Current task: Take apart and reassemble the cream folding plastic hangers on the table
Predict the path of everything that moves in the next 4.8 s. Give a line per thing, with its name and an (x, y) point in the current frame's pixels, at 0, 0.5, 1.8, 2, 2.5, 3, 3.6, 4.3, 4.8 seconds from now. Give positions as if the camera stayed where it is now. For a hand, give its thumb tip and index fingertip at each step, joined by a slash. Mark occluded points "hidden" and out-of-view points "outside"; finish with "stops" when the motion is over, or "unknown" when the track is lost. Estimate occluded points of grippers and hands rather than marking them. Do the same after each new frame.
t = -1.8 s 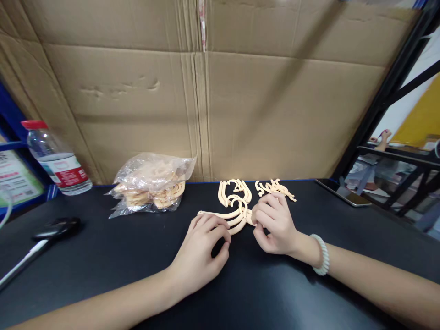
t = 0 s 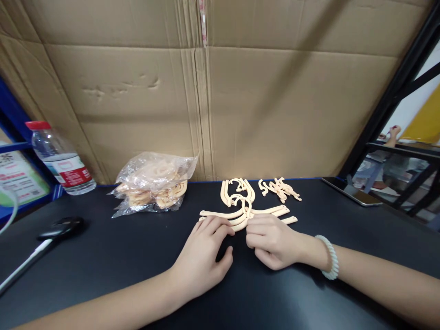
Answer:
cream curved hanger arm: (223, 195) (223, 195) (223, 191) (217, 190) (218, 188) (223, 197) (223, 207) (201, 227) (204, 231)
cream hanger hook: hidden hidden (237, 185) (233, 183) (235, 181) (244, 175) (240, 199) (251, 203) (241, 206)
left hand: (227, 248)/(236, 240) (237, 259)/(239, 221) (220, 202)/(228, 194) (214, 200)/(222, 194) (217, 197)/(218, 202) (226, 212)/(228, 212) (234, 235)/(229, 240) (231, 229)/(221, 229) (234, 233)/(224, 234)
right hand: (258, 245)/(258, 254) (248, 229)/(247, 198) (242, 188)/(235, 189) (241, 189)/(234, 189) (242, 184)/(242, 187) (258, 168)/(255, 172) (244, 207)/(246, 211) (239, 219)/(239, 219) (234, 227)/(233, 230)

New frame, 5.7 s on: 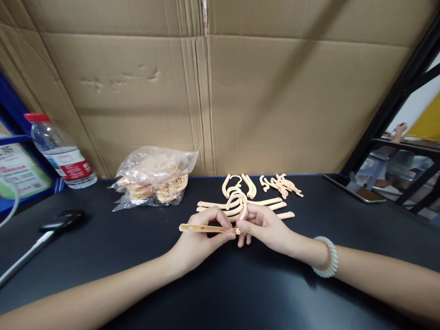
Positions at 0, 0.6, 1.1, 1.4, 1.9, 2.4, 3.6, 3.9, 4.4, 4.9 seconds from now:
cream curved hanger arm: (208, 228) (210, 222) (206, 219) (207, 213) (206, 210) (201, 209) (201, 208) (203, 209) stops
cream hanger hook: (242, 202) (242, 204) (242, 204) (244, 207) (241, 199) (238, 199) (222, 192) (224, 194) (227, 205) (227, 205)
cream curved hanger arm: (254, 188) (254, 188) (254, 188) (254, 188) (254, 188) (255, 186) (249, 190) (248, 195) (248, 198) (256, 205)
left hand: (237, 232)/(227, 233) (238, 233)/(226, 234) (238, 229)/(223, 230) (236, 225)/(221, 223) (234, 220)/(222, 218) (233, 221)/(231, 213) (233, 220)/(229, 217) (234, 222)/(230, 219) (236, 229)/(231, 226) (235, 227)/(230, 225)
right hand: (234, 223)/(241, 227) (233, 226)/(239, 228) (232, 224)/(240, 225) (233, 223)/(239, 224) (251, 191)/(248, 196) (257, 195)/(251, 199) (241, 210)/(243, 200) (237, 218)/(236, 209) (236, 226)/(234, 216) (236, 231)/(237, 221)

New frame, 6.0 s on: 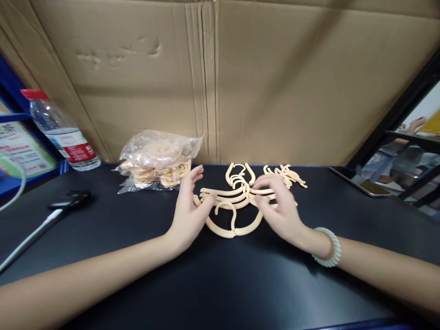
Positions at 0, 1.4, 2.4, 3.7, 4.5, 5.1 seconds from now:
cream curved hanger arm: (212, 226) hidden hidden (226, 208) stops
cream hanger hook: (230, 208) (239, 184) stops
cream curved hanger arm: (256, 224) (289, 207) (290, 208) (275, 210) (275, 210) hidden
cream hanger hook: (241, 167) (241, 167) (241, 167) (235, 166) (241, 159) (259, 179)
left hand: (215, 192)/(203, 168) (233, 229)/(245, 224) (233, 228)/(245, 224) (229, 171)/(226, 165) unknown
right hand: (260, 196)/(256, 192) (256, 210)/(251, 212) (252, 207)/(254, 212) (233, 174)/(232, 169) (251, 151)/(248, 153) (262, 184)/(259, 178)

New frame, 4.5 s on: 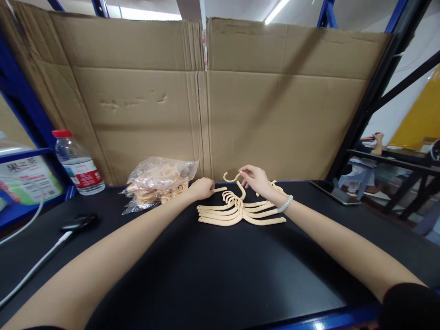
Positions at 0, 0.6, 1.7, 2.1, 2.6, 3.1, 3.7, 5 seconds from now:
cream curved hanger arm: (219, 191) (215, 196) (217, 213) (218, 214) (221, 218) (217, 211) (216, 209) (216, 207)
cream hanger hook: (232, 179) (243, 195) (244, 199) (245, 199) (243, 200) (245, 204) (244, 205) (224, 201)
right hand: (241, 172)/(238, 174) (247, 199)/(246, 194) (239, 215)/(237, 216) (240, 213)/(238, 216) (238, 216)/(238, 217) (237, 217)/(239, 219) (237, 218)/(236, 220) (252, 198)/(247, 204)

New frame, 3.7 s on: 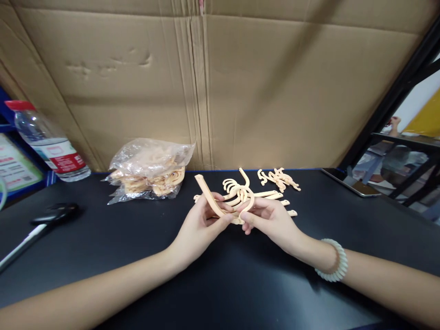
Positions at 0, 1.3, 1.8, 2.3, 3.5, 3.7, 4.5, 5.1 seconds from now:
cream curved hanger arm: (214, 204) (213, 200) (214, 200) (213, 198) (195, 192) (196, 197) (200, 211) (203, 214)
cream hanger hook: (249, 199) (224, 193) (225, 191) (224, 190) (210, 184) (212, 184) (220, 205) (221, 212)
cream curved hanger arm: (246, 179) (250, 179) (256, 177) (268, 165) (243, 201) (245, 187) (254, 191) (252, 194)
left hand: (234, 214)/(224, 202) (235, 213)/(228, 212) (236, 214)/(228, 213) (234, 212)/(226, 210) (218, 202)/(211, 203) (221, 206)/(209, 209) (236, 221)/(233, 220) (238, 228)/(234, 226)
right hand: (239, 215)/(239, 216) (256, 187)/(251, 194) (256, 188)/(249, 193) (276, 164)/(269, 165) (249, 218)/(240, 217) (253, 206)/(243, 197) (240, 213)/(241, 207) (238, 218)/(236, 214)

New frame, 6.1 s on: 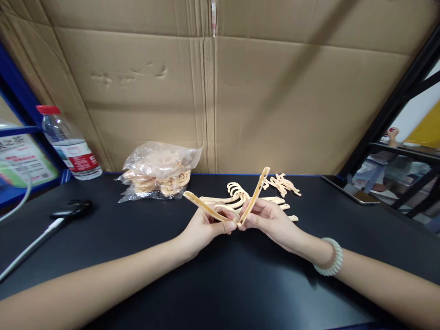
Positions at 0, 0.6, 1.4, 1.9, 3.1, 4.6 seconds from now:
cream folding plastic hanger: (248, 207) (248, 207) (248, 207) (248, 207) (248, 207) (244, 199)
cream curved hanger arm: (231, 218) (231, 218) (231, 218) (231, 218) (231, 218) (216, 201)
cream curved hanger arm: (210, 211) (210, 210) (210, 203) (207, 200) (240, 218) (224, 205)
cream hanger hook: (228, 208) (227, 207) (228, 193) (226, 185) (254, 186) (245, 187)
cream curved hanger arm: (256, 196) (254, 200) (268, 208) (265, 205) (270, 217) (253, 208)
left hand: (243, 227)/(237, 225) (241, 226)/(235, 224) (239, 217)/(231, 216) (234, 210)/(220, 209) (244, 258)/(259, 261) (235, 236)/(236, 216)
right hand: (245, 218)/(243, 214) (242, 222)/(242, 218) (251, 211)/(251, 214) (263, 205)/(267, 205) (271, 217)/(274, 221) (252, 213)/(248, 196)

